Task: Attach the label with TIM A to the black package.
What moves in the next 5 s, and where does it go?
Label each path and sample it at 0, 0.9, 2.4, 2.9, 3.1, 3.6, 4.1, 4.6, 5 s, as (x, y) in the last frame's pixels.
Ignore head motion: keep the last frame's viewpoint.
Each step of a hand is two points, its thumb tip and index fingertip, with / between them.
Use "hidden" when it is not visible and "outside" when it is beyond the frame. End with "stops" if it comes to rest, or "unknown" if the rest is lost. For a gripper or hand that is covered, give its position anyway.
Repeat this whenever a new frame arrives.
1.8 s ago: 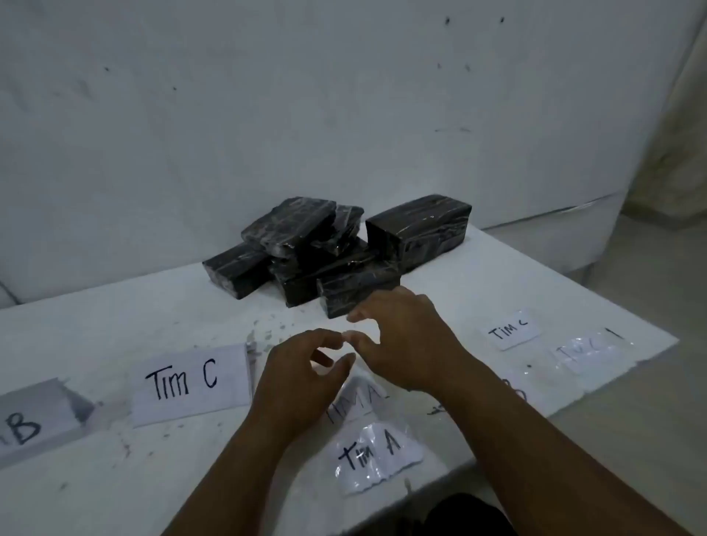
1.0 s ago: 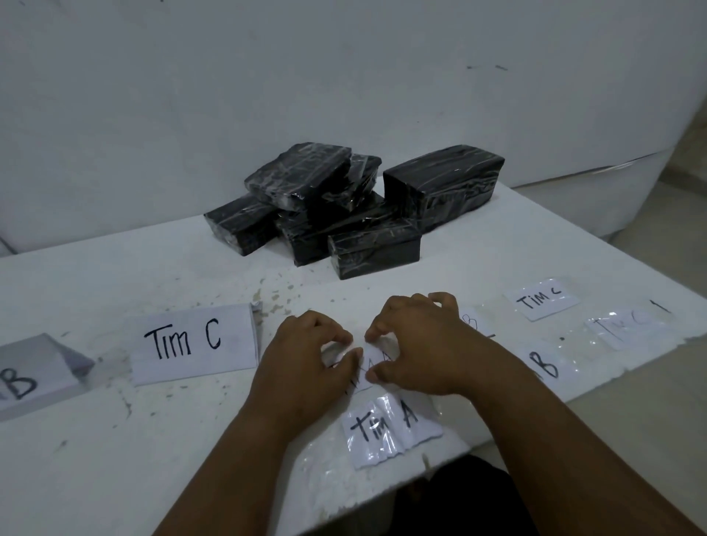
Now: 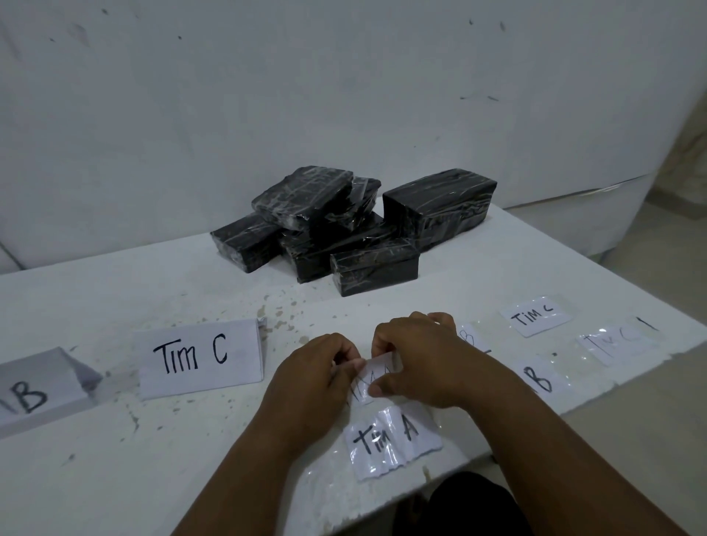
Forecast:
thin-lettered TIM A label: (370, 378) (374, 373) (365, 305) (379, 242) (402, 206) (419, 198) (408, 239) (386, 271) (380, 276)
small black box-shaped package: (374, 266) (374, 266) (374, 266) (374, 266) (374, 266) (385, 261) (377, 305) (374, 312) (374, 312)
left hand: (358, 356)/(357, 366) (360, 344)/(363, 355) (340, 280)/(347, 302) (327, 232)/(308, 226) (317, 244)/(317, 231) (377, 280)/(364, 255) (363, 329)/(343, 271) (322, 278)/(328, 294) (312, 285)/(320, 302)
right hand: (364, 381)/(375, 354) (391, 382)/(400, 340) (407, 305)/(400, 285) (416, 225)/(419, 232) (443, 201)/(443, 209) (457, 201)/(455, 203) (448, 238)/(444, 242) (422, 261)/(423, 268) (417, 263)/(419, 285)

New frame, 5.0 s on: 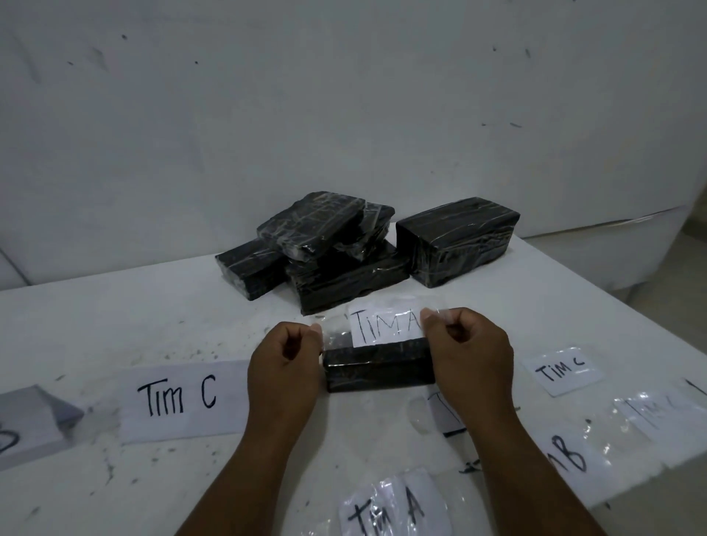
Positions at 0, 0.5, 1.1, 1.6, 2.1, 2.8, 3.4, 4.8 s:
thin-lettered TIM A label: (387, 323) (385, 332) (379, 339) (379, 342) (379, 341) (380, 341) (381, 342) (387, 341)
left hand: (312, 326)/(319, 345) (310, 335)/(316, 353) (304, 342)/(307, 358) (303, 346)/(307, 364) (309, 347)/(314, 366) (307, 358)/(319, 344) (355, 333)/(356, 311) (372, 346)/(363, 311)
right hand: (429, 308)/(431, 332) (427, 321)/(432, 340) (421, 330)/(430, 344) (422, 331)/(430, 343) (422, 335)/(431, 346) (423, 336)/(431, 347) (423, 337)/(429, 343) (423, 332)/(423, 319)

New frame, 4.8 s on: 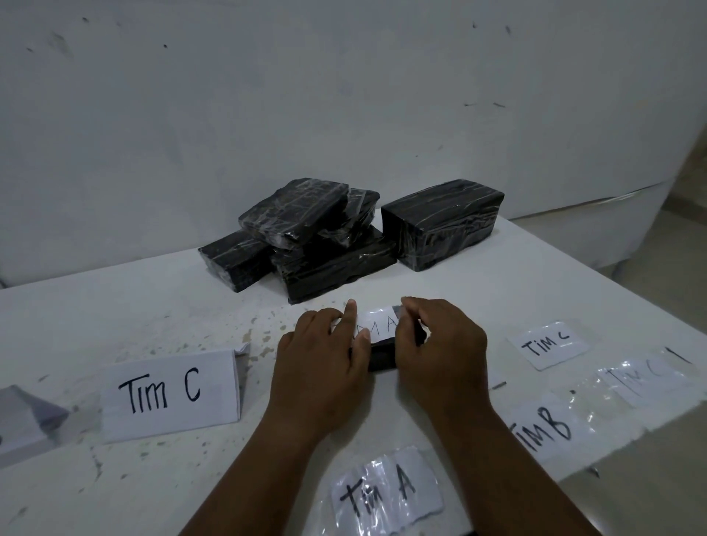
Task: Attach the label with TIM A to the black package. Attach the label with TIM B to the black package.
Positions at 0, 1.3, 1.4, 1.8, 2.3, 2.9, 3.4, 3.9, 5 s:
bold-lettered Tim A label: (384, 491) (384, 491) (384, 491) (384, 491) (380, 494) (382, 493) (391, 481) (399, 477) (335, 444)
left hand: (359, 330)/(350, 296) (362, 330)/(354, 302) (365, 331)/(352, 297) (360, 358)/(348, 375) (389, 486)/(370, 469) (371, 434)/(365, 447) (397, 474)/(369, 499) (410, 477)/(387, 501) (327, 414)/(300, 464)
right hand: (409, 313)/(409, 301) (403, 330)/(412, 308) (405, 329)/(412, 304) (369, 385)/(363, 382) (373, 466)/(370, 451) (388, 453)/(383, 459) (394, 446)/(398, 444) (441, 419)/(427, 435) (453, 413)/(472, 426)

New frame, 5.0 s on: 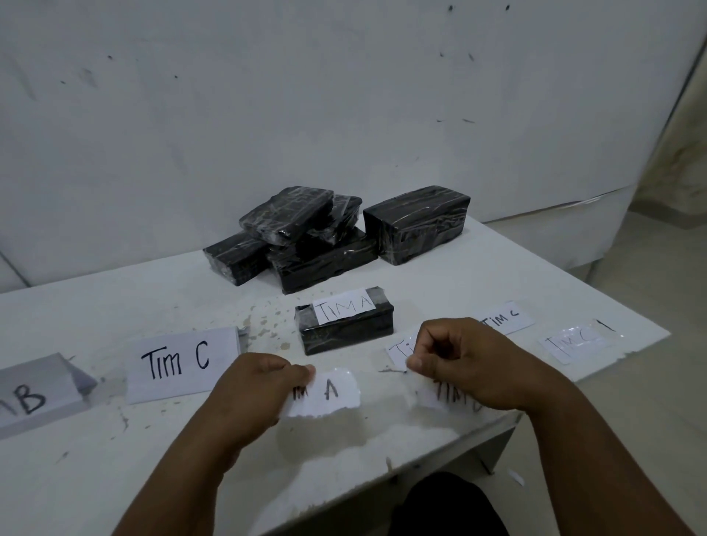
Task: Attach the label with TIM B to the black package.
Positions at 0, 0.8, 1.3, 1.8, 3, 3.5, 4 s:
bold-lettered Tim A label: (319, 393) (322, 364) (328, 363) (331, 365) (315, 244) (320, 175) (313, 189)
left hand: (312, 366)/(290, 398) (317, 327)/(289, 375) (322, 325)/(303, 375) (327, 324)/(314, 372) (294, 244)/(276, 230) (243, 200)/(220, 216) (270, 237)/(254, 233)
right hand: (408, 359)/(422, 369) (426, 394)/(409, 390) (422, 406)/(428, 374) (415, 407)/(421, 379) (355, 223)/(351, 216) (357, 164)/(356, 159) (348, 179)/(350, 174)

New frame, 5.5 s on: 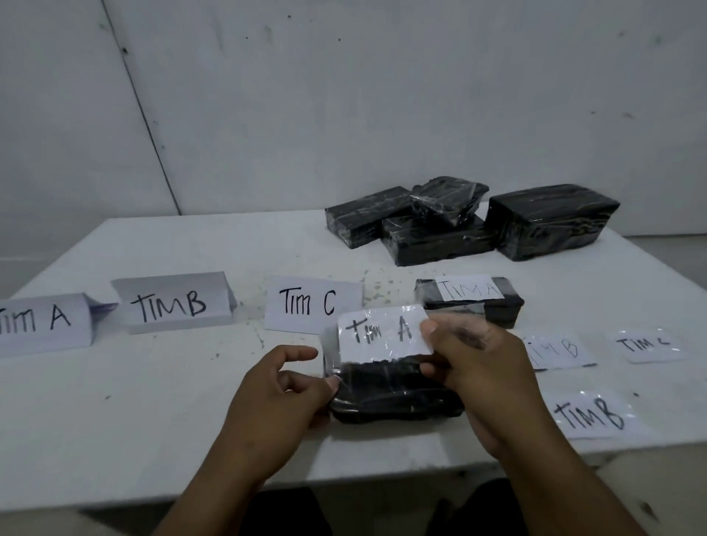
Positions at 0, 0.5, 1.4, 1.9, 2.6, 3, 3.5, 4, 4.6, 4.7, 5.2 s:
bold-lettered Tim A label: (382, 334) (389, 327) (389, 349) (396, 354) (397, 359) (396, 361) (397, 361) (396, 361) (413, 363) stops
left hand: (337, 379)/(322, 354) (298, 320)/(326, 353) (323, 341)/(324, 357) (332, 342)/(329, 359) (336, 347)/(333, 362) (337, 349)/(323, 347) (342, 359)/(326, 372) (341, 354)/(326, 345) (384, 367)/(424, 335) (389, 364)/(425, 336) (404, 372)/(426, 338)
right hand: (426, 323)/(423, 319) (434, 322)/(431, 316) (441, 332)/(444, 338) (457, 330)/(461, 351) (455, 340)/(459, 355) (454, 344)/(457, 358) (453, 343)/(458, 359) (458, 339)/(467, 354) (460, 344)/(470, 359) (461, 344)/(469, 359) (466, 339)/(473, 351)

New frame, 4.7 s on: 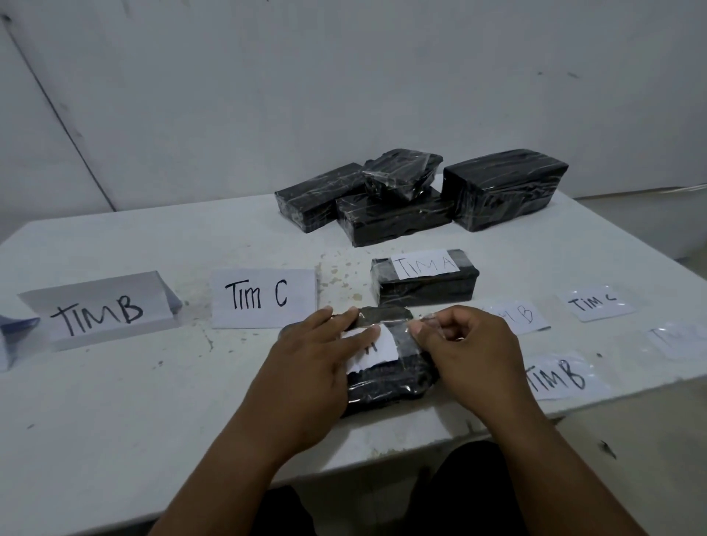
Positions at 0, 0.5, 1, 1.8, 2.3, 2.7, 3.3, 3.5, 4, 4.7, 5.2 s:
bold-lettered Tim A label: (370, 348) (372, 347) (372, 348) (370, 347) (362, 348) (406, 314) (406, 314) (406, 314) hidden hidden hidden
small black box-shaped package: (424, 279) (424, 279) (424, 279) (424, 279) (424, 279) (424, 279) (424, 261) (424, 233) (408, 291) (402, 287) (412, 285)
flat black wrapped package: (369, 365) (369, 365) (369, 365) (369, 365) (369, 362) (386, 355) (403, 333) (407, 325) (404, 338) (402, 334) (418, 312)
left hand: (342, 352)/(379, 318) (356, 360)/(380, 320) (361, 356)/(379, 318) (367, 362)/(367, 309) (379, 400)/(377, 337) (387, 406)/(391, 325) (400, 369)/(380, 316) (394, 367)/(390, 313) (378, 355)/(349, 274) (373, 345)/(350, 276) (470, 358)/(466, 331)
right hand: (416, 323)/(425, 337) (421, 317)/(429, 328) (429, 317)/(430, 295) (415, 332)/(414, 311) (422, 337)/(419, 317) (439, 312)/(439, 291) (439, 282)/(441, 232) (432, 261)/(449, 190) (428, 322)/(437, 220) (419, 305)/(421, 233) (508, 305)/(496, 254)

